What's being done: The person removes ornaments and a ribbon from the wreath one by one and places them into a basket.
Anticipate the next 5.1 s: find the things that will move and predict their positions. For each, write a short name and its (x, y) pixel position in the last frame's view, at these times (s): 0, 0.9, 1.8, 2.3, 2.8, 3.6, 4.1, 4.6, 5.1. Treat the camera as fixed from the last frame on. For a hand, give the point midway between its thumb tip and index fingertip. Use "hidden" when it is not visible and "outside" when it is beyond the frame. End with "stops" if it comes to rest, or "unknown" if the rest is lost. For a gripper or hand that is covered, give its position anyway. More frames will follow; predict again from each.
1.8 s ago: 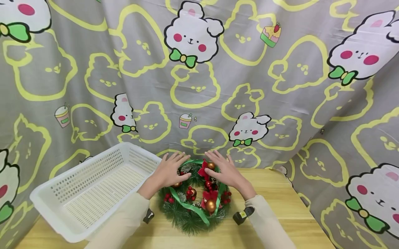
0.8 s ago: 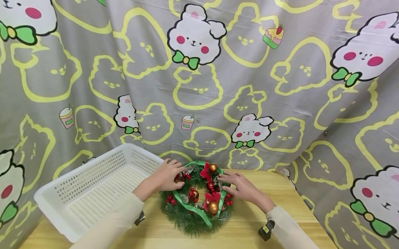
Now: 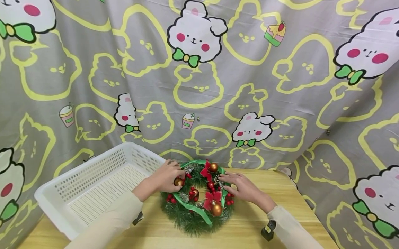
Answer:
gold ball ornament: (179, 182) (180, 182) (183, 178) (175, 174) (178, 172) (180, 176) (183, 181) (187, 172) (180, 154)
left hand: (182, 184) (182, 184) (186, 179) (178, 176) (180, 174) (183, 179) (186, 183) (190, 175) (182, 155)

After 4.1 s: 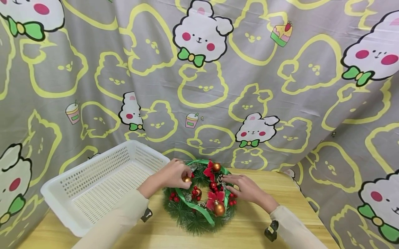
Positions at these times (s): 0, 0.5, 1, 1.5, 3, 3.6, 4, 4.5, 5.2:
gold ball ornament: (187, 180) (191, 172) (184, 153) (155, 136) (135, 154) (135, 159) (135, 162) stops
left hand: (189, 183) (194, 174) (185, 154) (156, 136) (136, 155) (136, 160) (135, 163) (136, 162) (137, 144)

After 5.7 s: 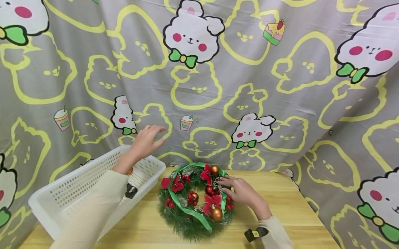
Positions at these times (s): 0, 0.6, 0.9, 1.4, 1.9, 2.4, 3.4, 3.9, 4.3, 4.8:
gold ball ornament: (214, 170) (214, 170) (214, 170) (214, 170) (214, 169) (214, 168) (212, 165) (209, 158) (205, 153) (189, 142)
left hand: (165, 135) (208, 151) (216, 157) (220, 158) (219, 168) (217, 171) (215, 166) (213, 160) (208, 155) (191, 143)

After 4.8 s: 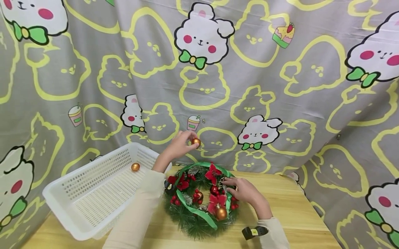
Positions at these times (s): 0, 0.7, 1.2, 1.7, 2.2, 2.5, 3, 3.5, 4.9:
gold ball ornament: (196, 142) (170, 136) (148, 136) (132, 146) (128, 157) (129, 161) (128, 166) stops
left hand: (198, 143) (171, 137) (149, 137) (132, 146) (128, 158) (129, 162) (129, 168) stops

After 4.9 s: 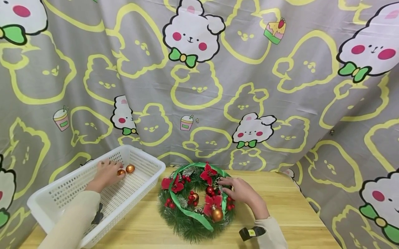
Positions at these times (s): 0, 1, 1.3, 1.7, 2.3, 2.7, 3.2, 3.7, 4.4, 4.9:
left hand: (121, 173) (135, 145) (155, 142) (191, 157) (222, 192) (221, 208) (220, 215) stops

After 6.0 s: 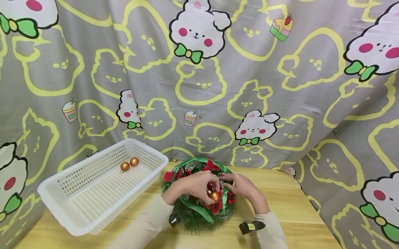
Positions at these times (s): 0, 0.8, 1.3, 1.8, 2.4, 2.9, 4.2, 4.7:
gold ball ornament: (214, 196) (201, 176) (186, 155) (160, 144) (143, 147) (139, 151) (135, 160) (136, 161)
left hand: (216, 199) (201, 178) (185, 158) (158, 146) (141, 149) (138, 154) (135, 162) (136, 163)

